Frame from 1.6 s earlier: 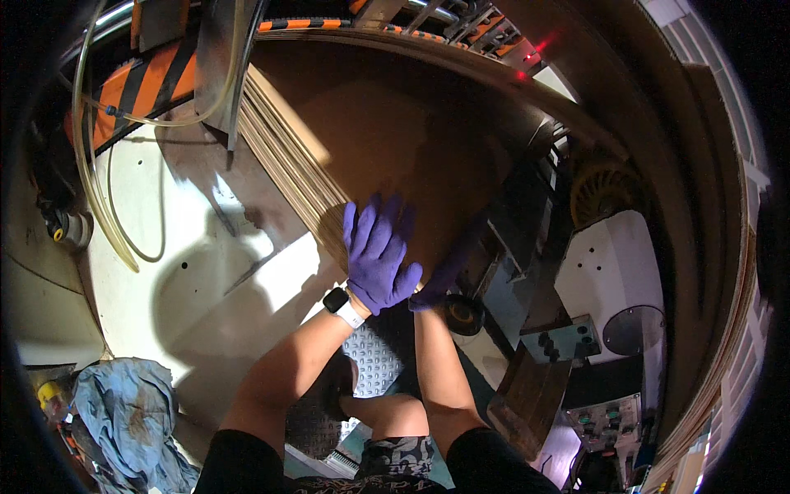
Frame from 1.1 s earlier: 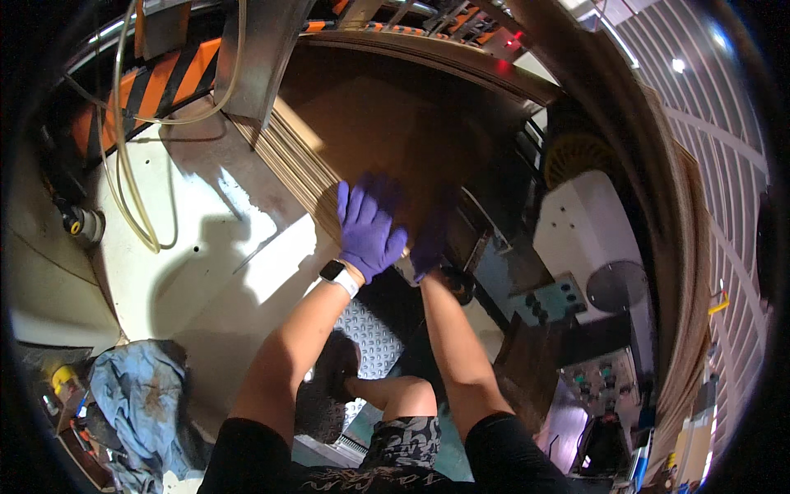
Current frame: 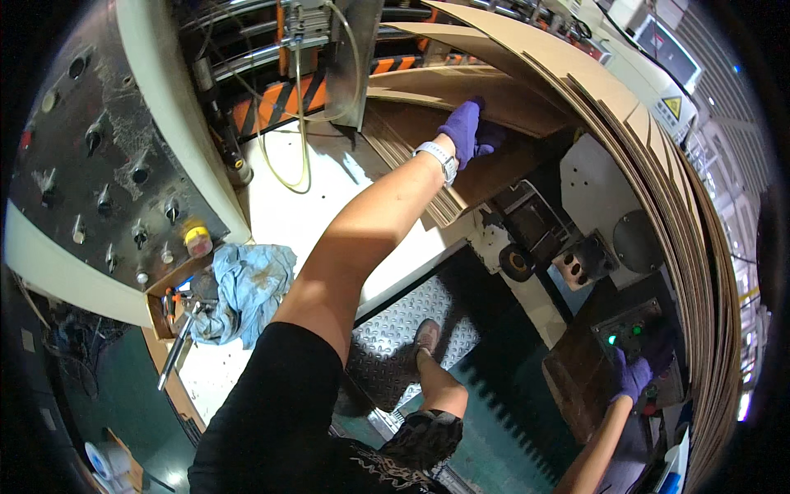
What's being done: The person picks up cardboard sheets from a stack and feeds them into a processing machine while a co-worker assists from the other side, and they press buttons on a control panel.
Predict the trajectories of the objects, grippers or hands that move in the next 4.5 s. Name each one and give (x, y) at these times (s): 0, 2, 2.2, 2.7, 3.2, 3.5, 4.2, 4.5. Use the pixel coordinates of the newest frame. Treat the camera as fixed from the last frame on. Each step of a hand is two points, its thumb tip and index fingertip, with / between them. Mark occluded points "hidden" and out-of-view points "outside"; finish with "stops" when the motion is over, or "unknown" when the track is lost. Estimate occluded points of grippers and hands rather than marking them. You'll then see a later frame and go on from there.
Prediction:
left hand: (488, 105)/(494, 109) (397, 125)/(390, 124) (406, 119)/(407, 126) (528, 141)/(558, 144) (450, 364)/(458, 333) (476, 245)/(473, 231) unknown
right hand: (624, 346)/(662, 334) (604, 329)/(608, 330) (608, 333)/(611, 337) (653, 369)/(686, 352) (717, 319)/(730, 317) (700, 279)/(703, 292) (696, 275)/(721, 280) (696, 273)/(723, 278)

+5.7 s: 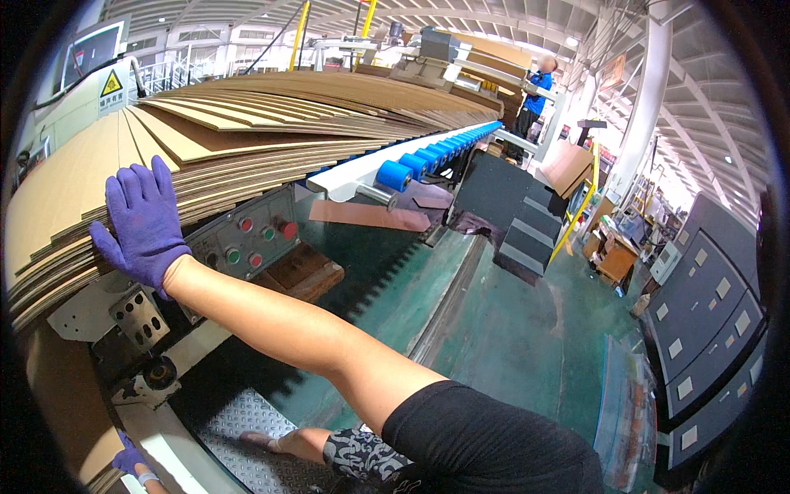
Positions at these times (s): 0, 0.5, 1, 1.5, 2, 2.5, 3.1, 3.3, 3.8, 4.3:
left hand: (117, 429)/(106, 448) (125, 425)/(112, 450) (110, 442)/(119, 445) (97, 434)/(102, 431) (83, 435)/(89, 432) (72, 419)/(81, 415) (78, 421)/(83, 409) (106, 439)/(119, 444) unknown
right hand: (98, 232)/(116, 179) (96, 225)/(110, 198) (78, 228)/(74, 185) (197, 287)/(184, 243) (68, 362)/(70, 367) (59, 351)/(59, 352) (64, 371)/(62, 364) (96, 353)/(80, 335) unknown

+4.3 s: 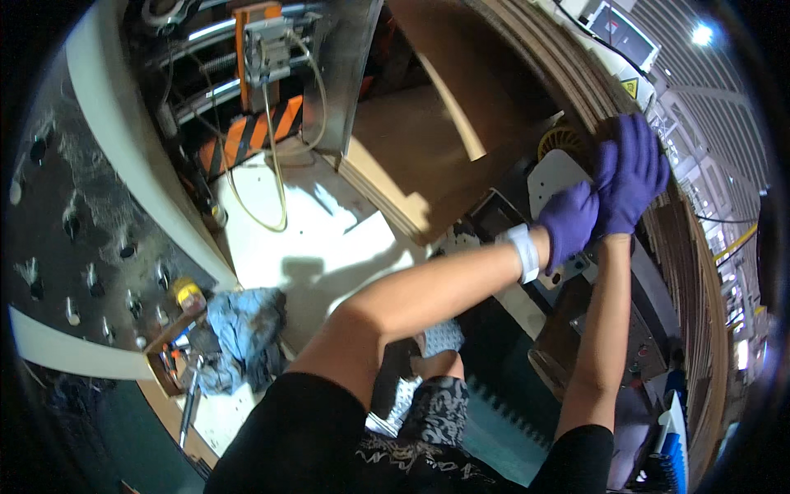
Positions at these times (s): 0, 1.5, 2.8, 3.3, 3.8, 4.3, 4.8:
stack of cardboard sheets: (413, 161) (434, 155) (442, 183) (442, 183) (442, 183) (435, 166) (427, 163)
left hand: (590, 202)/(589, 204) (439, 210)/(432, 199) (500, 101)/(488, 108) (477, 86)/(439, 49) (386, 208)/(372, 186) (433, 169)/(428, 169) (397, 226)/(387, 209)
right hand: (604, 142)/(623, 115) (463, 198)/(474, 184) (587, 176)/(605, 136) (666, 279)/(692, 263) (471, 249)/(471, 246) (485, 185)/(488, 177) (488, 218)/(494, 208)

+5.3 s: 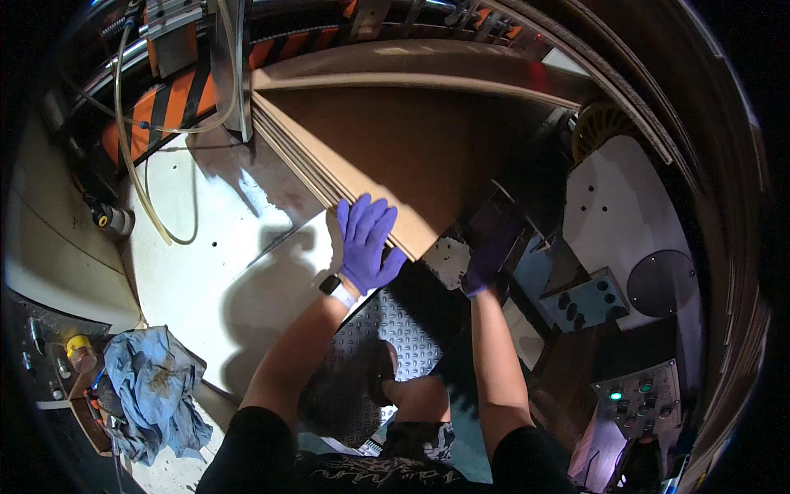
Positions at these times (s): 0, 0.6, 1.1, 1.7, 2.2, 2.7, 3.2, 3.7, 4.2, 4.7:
stack of cardboard sheets: (383, 161) (433, 177) (466, 174) (416, 114) (402, 118) (439, 128) (439, 128) (439, 128) (379, 114) (370, 135)
right hand: (486, 222)/(493, 208) (457, 220)/(459, 207) (443, 112)/(397, 124) (413, 218)/(420, 211) (426, 217)/(442, 204) (611, 111)/(549, 61) (587, 162)/(582, 100) (540, 262)/(552, 230) (448, 200)/(458, 184) (473, 211)/(480, 193)

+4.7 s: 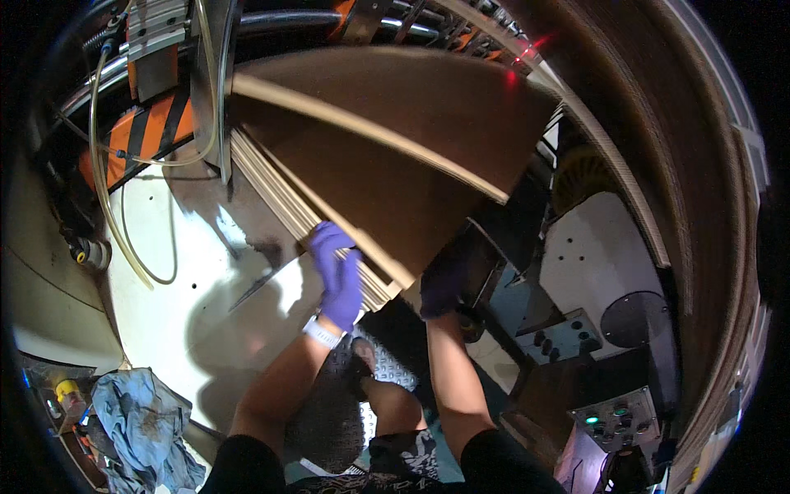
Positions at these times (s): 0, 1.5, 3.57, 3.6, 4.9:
stack of cardboard sheets: (364, 198) (355, 171) (396, 199) (376, 213) (380, 153)
left hand: (352, 255)/(351, 239) (351, 219)/(305, 175) (362, 226)/(331, 188) (369, 228)/(336, 188) (410, 258)/(384, 194)
right hand: (455, 251)/(462, 232) (482, 220)/(463, 208) (438, 265)/(448, 246) (430, 250)/(439, 232) (403, 257)/(398, 236)

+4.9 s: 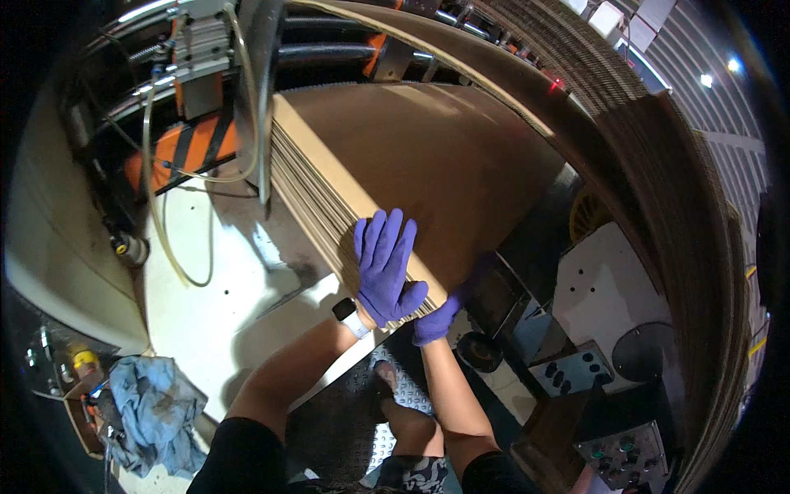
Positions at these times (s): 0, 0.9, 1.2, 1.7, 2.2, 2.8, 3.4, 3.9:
stack of cardboard sheets: (407, 185) (396, 194) (396, 194) (396, 194) (396, 194) (412, 201) (409, 192) (408, 206)
left hand: (427, 281)/(407, 223) (360, 483)/(367, 475) (336, 472)/(343, 457) (283, 448)/(287, 440) (340, 367)/(334, 341) (420, 279)/(381, 220) (408, 308)/(375, 257) (469, 320)/(471, 306)
right hand: (425, 283)/(423, 264) (467, 478)/(455, 473) outside (616, 422)/(653, 397) (484, 385)/(516, 362) (449, 296)/(439, 276) (422, 298)/(429, 282) (626, 456)/(648, 442)

